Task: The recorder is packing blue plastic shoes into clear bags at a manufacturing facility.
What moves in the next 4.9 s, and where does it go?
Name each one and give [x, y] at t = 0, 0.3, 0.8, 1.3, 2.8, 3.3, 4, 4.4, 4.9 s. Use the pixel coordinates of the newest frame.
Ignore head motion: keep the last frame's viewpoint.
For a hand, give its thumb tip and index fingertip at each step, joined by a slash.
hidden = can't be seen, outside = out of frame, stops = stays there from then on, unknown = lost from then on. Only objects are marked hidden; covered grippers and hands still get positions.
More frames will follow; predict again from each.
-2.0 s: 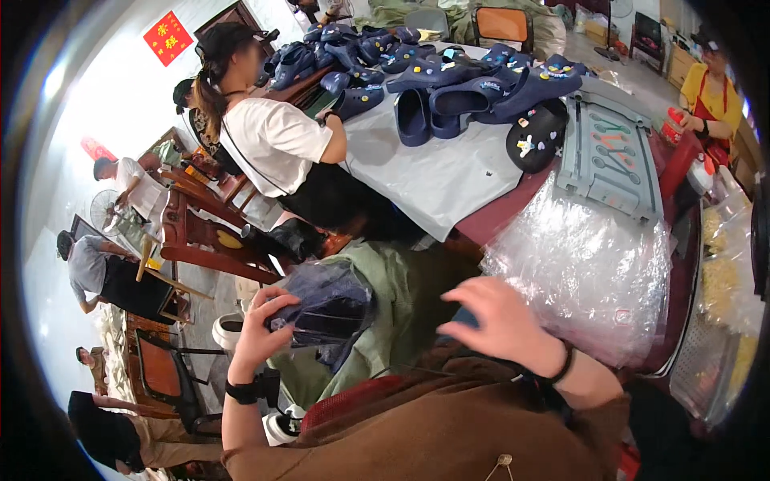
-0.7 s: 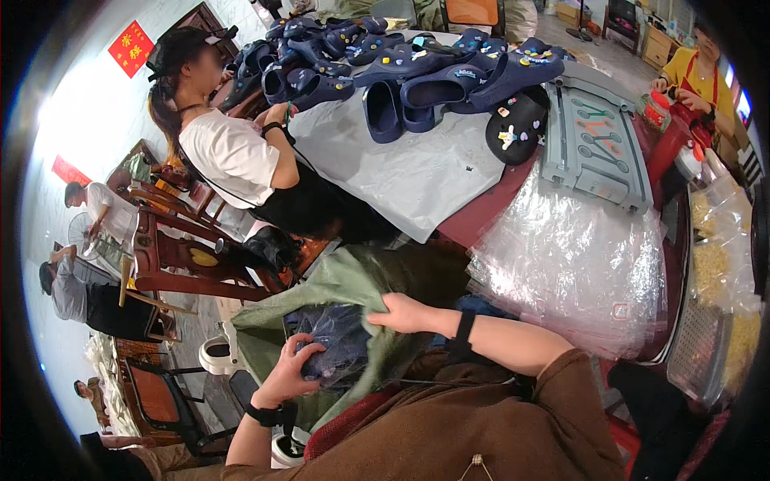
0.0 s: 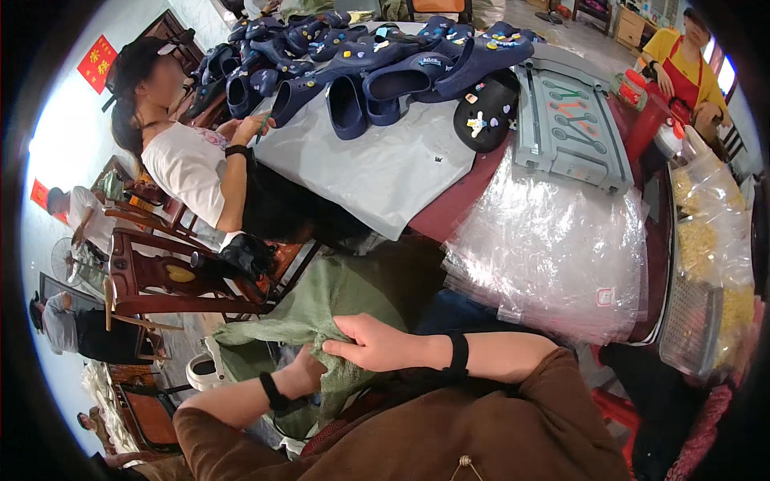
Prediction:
bagged pair of navy clogs: [292, 364] [302, 373] [299, 350] hidden hidden hidden hidden hidden hidden
green woven sack: [331, 319] [335, 315] [327, 322] [391, 353] stops
clear plastic bag: hidden hidden hidden [601, 163] [579, 239] [557, 247] stops
left hand: [341, 381]/[350, 375] [327, 351]/[334, 350] [348, 380]/[349, 377] [416, 233]/[424, 204] [515, 318]/[538, 300] [524, 317]/[534, 302] [377, 61]/[354, 74] [444, 90]/[428, 55] [445, 103]/[442, 85]
right hand: [323, 347]/[348, 342] [327, 342]/[345, 340] [363, 359]/[361, 343] [565, 304]/[581, 279] [637, 287]/[648, 281] [558, 309]/[575, 276] [552, 308]/[571, 278] stops

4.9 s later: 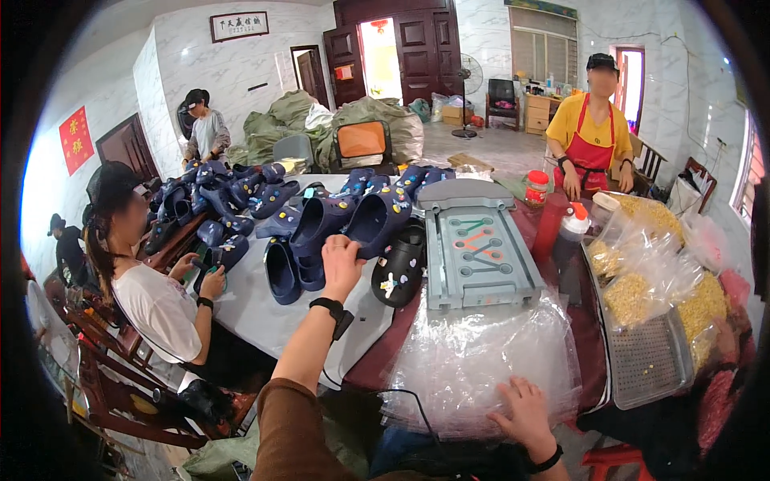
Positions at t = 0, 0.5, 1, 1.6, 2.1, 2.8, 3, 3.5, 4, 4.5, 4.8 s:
navy clog with small charms: [320, 219] [316, 218] [314, 214] [392, 241] [484, 354] [474, 366] stops
navy clog with yellow round charms: [379, 219] [357, 234] [357, 234] [471, 283] [527, 367] [526, 366] [526, 367] [526, 368] [503, 351] [425, 362] [422, 358]
left hand: [364, 264]/[359, 249] [322, 273]/[315, 259] [329, 277]/[320, 266] [399, 338]/[384, 323] [483, 430]/[480, 408] [456, 406]/[433, 373] [457, 401]/[436, 374] [458, 401]/[439, 374] [460, 409]/[427, 363] [433, 406]/[412, 370] [434, 407]/[411, 371]
right hand: [489, 418]/[501, 387] [488, 417]/[500, 388] [489, 417]/[502, 388] [488, 415]/[498, 387] [517, 394]/[520, 386] [532, 394]/[531, 388] [534, 393]/[534, 386] [533, 394]/[532, 386] [508, 385]/[517, 368] [445, 390]/[451, 368] [447, 391]/[462, 370]

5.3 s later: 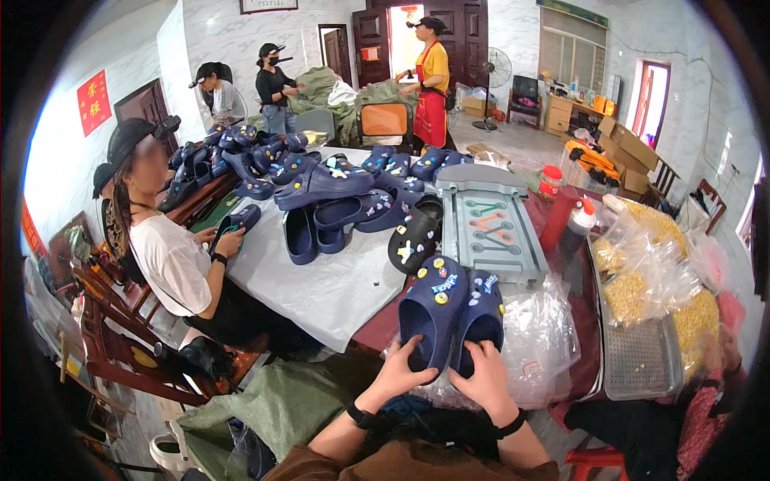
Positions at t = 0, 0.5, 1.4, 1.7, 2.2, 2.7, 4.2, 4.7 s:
navy clog with small charms: [479, 319] [473, 317] [511, 317] [531, 326] [526, 328] [534, 320] hidden hidden
navy clog with yellow round charms: [432, 313] [397, 285] [437, 291] [480, 325] [479, 321] [485, 320] [556, 334] [559, 338]
clear plastic bag: [499, 339] [499, 339] [499, 339] [499, 339] [499, 339] [499, 339] [481, 356] [466, 305]
left hand: [436, 371]/[420, 335] [404, 352]/[386, 316] [422, 354]/[426, 325] [473, 363]/[475, 353] [474, 367]/[472, 366] [471, 368]/[475, 366] [458, 352]/[474, 343] [482, 331]/[488, 323]
right hand: [450, 371]/[467, 343] [454, 371]/[469, 344] [486, 359]/[496, 337] [507, 362]/[515, 339] [503, 368]/[515, 344] [472, 377]/[532, 340] [585, 391]/[585, 361] [593, 414]/[601, 368]

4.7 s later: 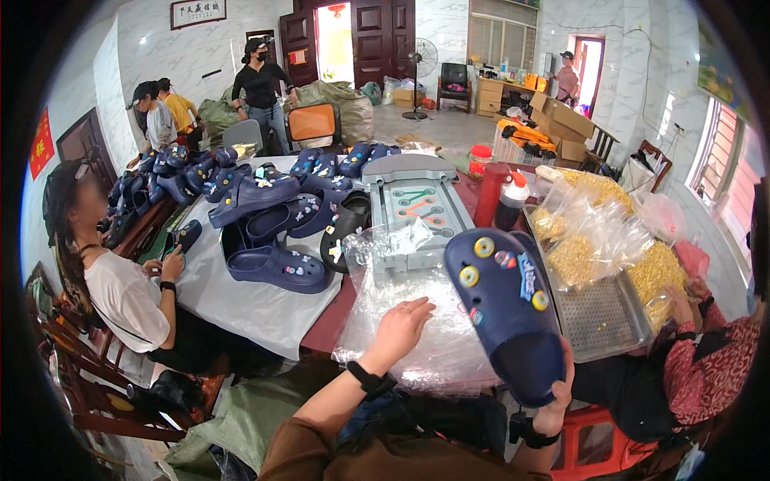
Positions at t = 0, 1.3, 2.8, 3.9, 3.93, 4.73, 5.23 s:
navy clog with small charms: hidden [486, 344] [477, 328] [415, 304] stops
navy clog with yellow round charms: [505, 313] [446, 355] [433, 330] [376, 309] stops
clear plastic bag: [407, 295] [411, 259] [433, 288] [384, 283] [382, 285] [394, 302] [391, 310]
left hand: [428, 318]/[432, 308] [452, 332]/[467, 309] [403, 348]/[395, 322] [416, 382]/[387, 336] [415, 381]/[386, 335] [421, 378]/[387, 332] [391, 380]/[371, 343]
right hand: [558, 383]/[557, 336] [486, 407]/[501, 359] [461, 376]/[490, 341] [427, 358]/[430, 331] [434, 349]/[437, 323] [442, 328]/[445, 327] [415, 385]/[433, 347]

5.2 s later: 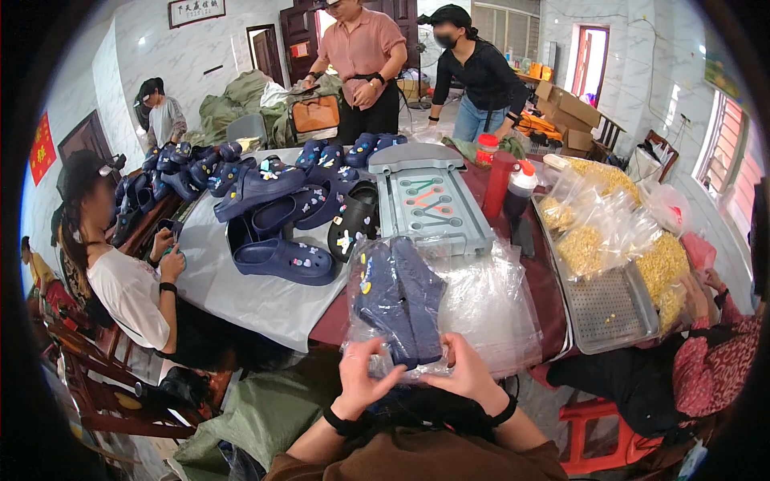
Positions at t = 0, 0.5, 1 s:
navy clog with small charms: [421, 295] [422, 295] [454, 300]
navy clog with yellow round charms: [383, 299] [383, 298] [417, 304]
clear plastic bag: [399, 301] [402, 300] [432, 302]
left hand: [400, 372]/[380, 334] [396, 343]/[356, 307] [428, 352]/[443, 334]
right hand: [425, 377]/[443, 338] [417, 375]/[446, 316] [436, 371]/[476, 325]

